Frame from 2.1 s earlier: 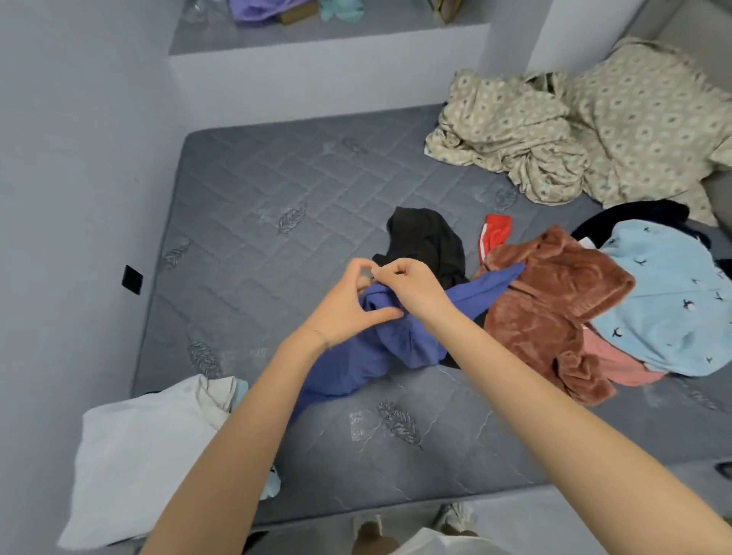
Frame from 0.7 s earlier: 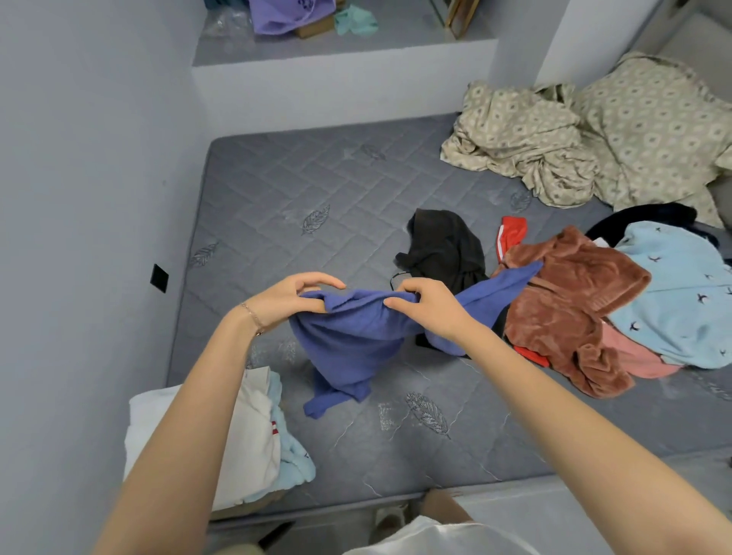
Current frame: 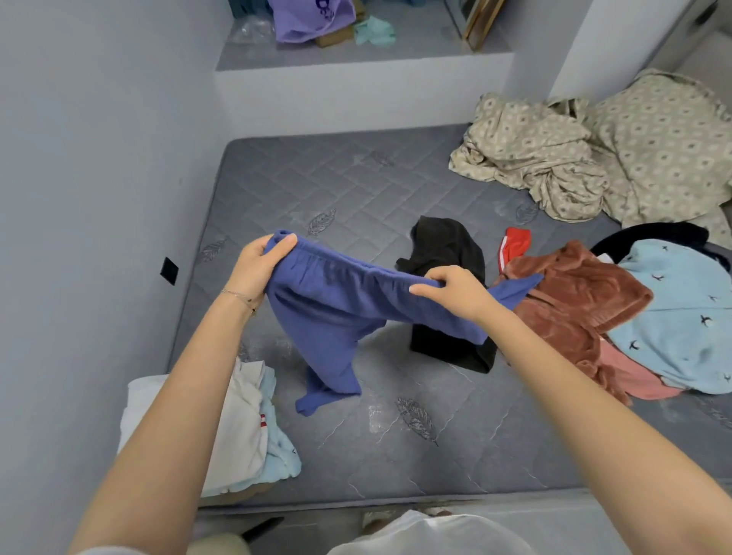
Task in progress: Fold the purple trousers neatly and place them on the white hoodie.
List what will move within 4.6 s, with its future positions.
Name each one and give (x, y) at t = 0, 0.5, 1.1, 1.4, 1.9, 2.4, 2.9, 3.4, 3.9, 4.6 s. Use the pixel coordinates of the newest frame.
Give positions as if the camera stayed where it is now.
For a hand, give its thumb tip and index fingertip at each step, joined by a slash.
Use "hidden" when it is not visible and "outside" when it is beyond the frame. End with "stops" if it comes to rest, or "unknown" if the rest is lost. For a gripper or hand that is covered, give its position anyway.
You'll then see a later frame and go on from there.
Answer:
purple trousers: (343, 307) (356, 237) (331, 237) (334, 242) (354, 291) (385, 267) (416, 294) (434, 349) (429, 361) (424, 361)
left hand: (294, 238)/(296, 251) (214, 95)/(215, 128) (211, 101)/(224, 111) (231, 150)/(243, 156) (351, 171)/(355, 185) (344, 156)/(355, 150) (416, 210)/(411, 221) (443, 316)/(443, 312) (395, 348)/(394, 341) (334, 373)/(332, 374)
right hand: (409, 288)/(435, 299) (427, 82)/(475, 104) (388, 54)/(382, 88) (405, 98)/(383, 122) (352, 129)/(338, 167) (384, 164)/(366, 166) (418, 222)/(413, 227) (474, 318)/(479, 325) (498, 337)/(508, 320) (387, 338)/(390, 329)

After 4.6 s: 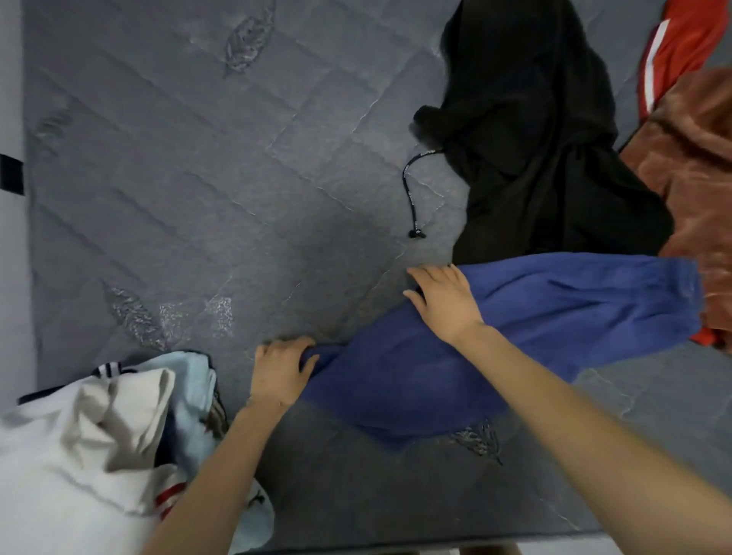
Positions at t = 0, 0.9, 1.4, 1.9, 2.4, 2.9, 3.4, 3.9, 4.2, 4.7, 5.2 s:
purple trousers: (480, 326) (515, 312) (486, 331) (484, 340) (439, 308) (422, 303) (406, 289) (413, 299) (412, 299) (415, 294) (410, 289)
left hand: (311, 355)/(310, 354) (421, 321)/(418, 321) (361, 362)/(363, 380) (378, 390)/(366, 384) (270, 280)/(272, 281) (225, 285)/(209, 268) (198, 261)/(201, 263) (324, 315)/(323, 313) (433, 440)/(433, 397) (203, 299)/(200, 305) (235, 278)/(207, 276)
right hand: (406, 287)/(410, 264) (425, 272)/(424, 274) (469, 247)/(469, 252) (473, 255)/(473, 262) (471, 237)/(471, 244) (457, 222)/(457, 221) (453, 205)/(451, 214) (440, 269)/(424, 248) (435, 314)/(412, 282) (438, 231)/(439, 243) (416, 237)/(422, 219)

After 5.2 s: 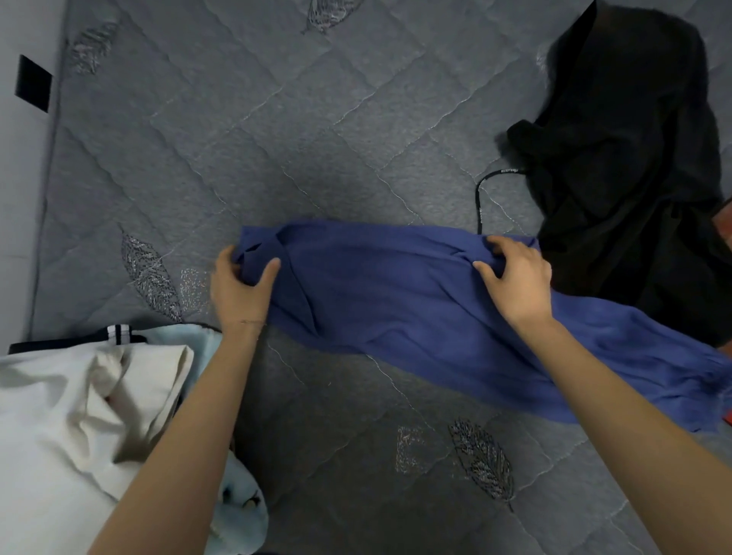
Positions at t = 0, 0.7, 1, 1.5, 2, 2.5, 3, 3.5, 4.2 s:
purple trousers: (463, 315) (439, 324) (459, 311) (459, 317) (472, 317) (473, 325) (483, 318) (509, 336) (601, 332)
left hand: (275, 261)/(243, 251) (241, 261)/(241, 294) (258, 292)/(246, 296) (231, 307)/(208, 285) (230, 333)/(226, 313) (235, 347)/(234, 324) (320, 312)/(315, 274) (554, 317)/(549, 280) (688, 279)/(677, 278)
right hand: (479, 260)/(488, 242) (422, 280)/(430, 269) (382, 357)/(385, 342) (396, 368)/(397, 362) (421, 354)/(421, 358) (431, 383)/(427, 384) (461, 362)/(472, 331) (639, 353)/(666, 323) outside

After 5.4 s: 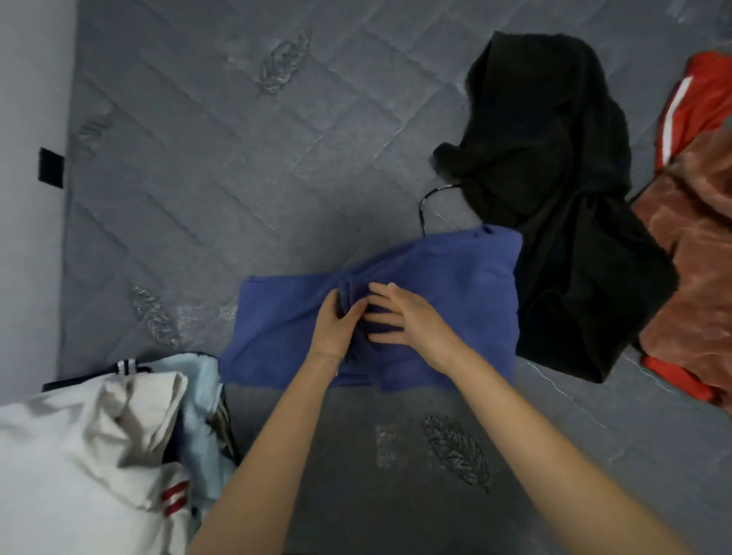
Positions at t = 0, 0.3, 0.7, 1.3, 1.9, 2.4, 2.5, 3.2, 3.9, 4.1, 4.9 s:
purple trousers: (412, 298) (357, 326) (353, 323) (343, 321) (292, 323) (302, 321) (303, 319) (380, 324) (373, 293) (372, 276) (373, 273)
left hand: (363, 300)/(356, 306) (258, 305)/(259, 308) (275, 313)/(251, 286) (321, 314)/(312, 292) (244, 348)/(237, 345) (266, 349)/(249, 366) (260, 346)/(249, 355) (340, 349)/(317, 348) (320, 320)/(326, 319) (316, 280)/(325, 283) (338, 284)/(297, 276)
right hand: (386, 287)/(367, 284) (385, 304)/(394, 282) (404, 320)/(424, 280) (386, 284)/(393, 272) (292, 313)/(291, 282) (304, 296)/(320, 284) (311, 294)/(321, 287) (413, 330)/(436, 321) (409, 303)/(399, 308) (422, 271)/(402, 278) (394, 282)/(430, 257)

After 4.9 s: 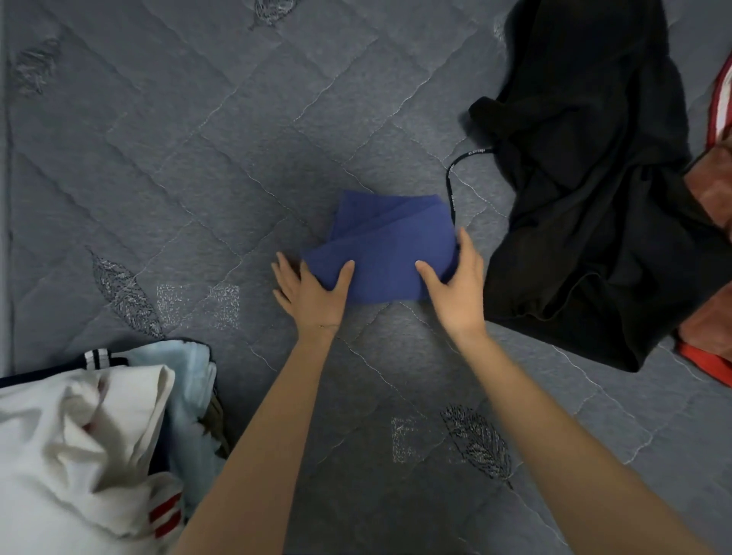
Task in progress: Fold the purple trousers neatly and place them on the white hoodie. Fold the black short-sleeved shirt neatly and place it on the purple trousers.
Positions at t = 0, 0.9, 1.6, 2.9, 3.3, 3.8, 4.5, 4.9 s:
purple trousers: (387, 249) (253, 545) outside outside stops
black garment with drawstring: (597, 181) (597, 181) (597, 181) (597, 181) (597, 181) (597, 181) (597, 181) (577, 184)
left hand: (351, 262)/(300, 252) outside outside unknown
right hand: (418, 260)/(457, 232) outside outside unknown

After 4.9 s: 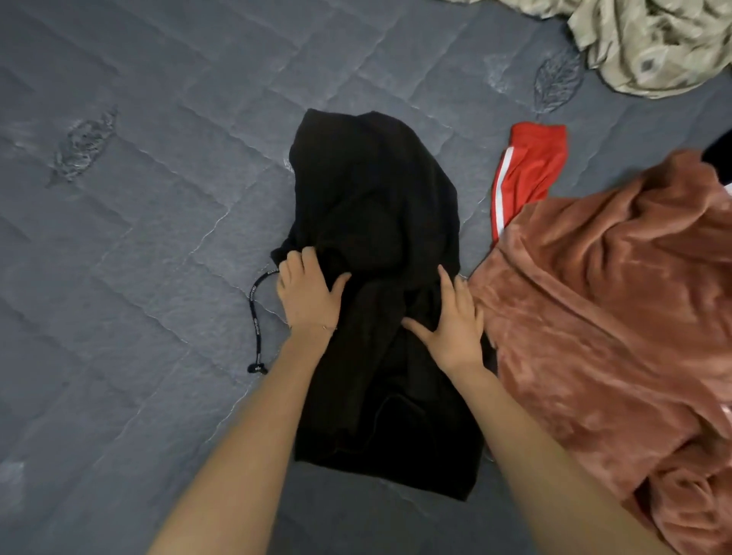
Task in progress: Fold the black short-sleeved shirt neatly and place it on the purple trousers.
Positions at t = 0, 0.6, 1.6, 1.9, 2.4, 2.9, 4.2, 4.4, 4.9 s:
black garment with drawstring: (381, 298) (359, 385) outside outside (236, 531) outside (209, 422) (222, 405) (225, 399)
left hand: (345, 269)/(312, 251) (260, 357)/(256, 372) outside outside outside outside (132, 434)/(98, 398) (155, 471)/(107, 440) (58, 493)/(77, 467)
right hand: (403, 315)/(444, 266) (443, 363)/(456, 383) outside outside outside (297, 552)/outside (228, 425)/(257, 367) (207, 485)/(214, 435) (246, 469)/(260, 428)

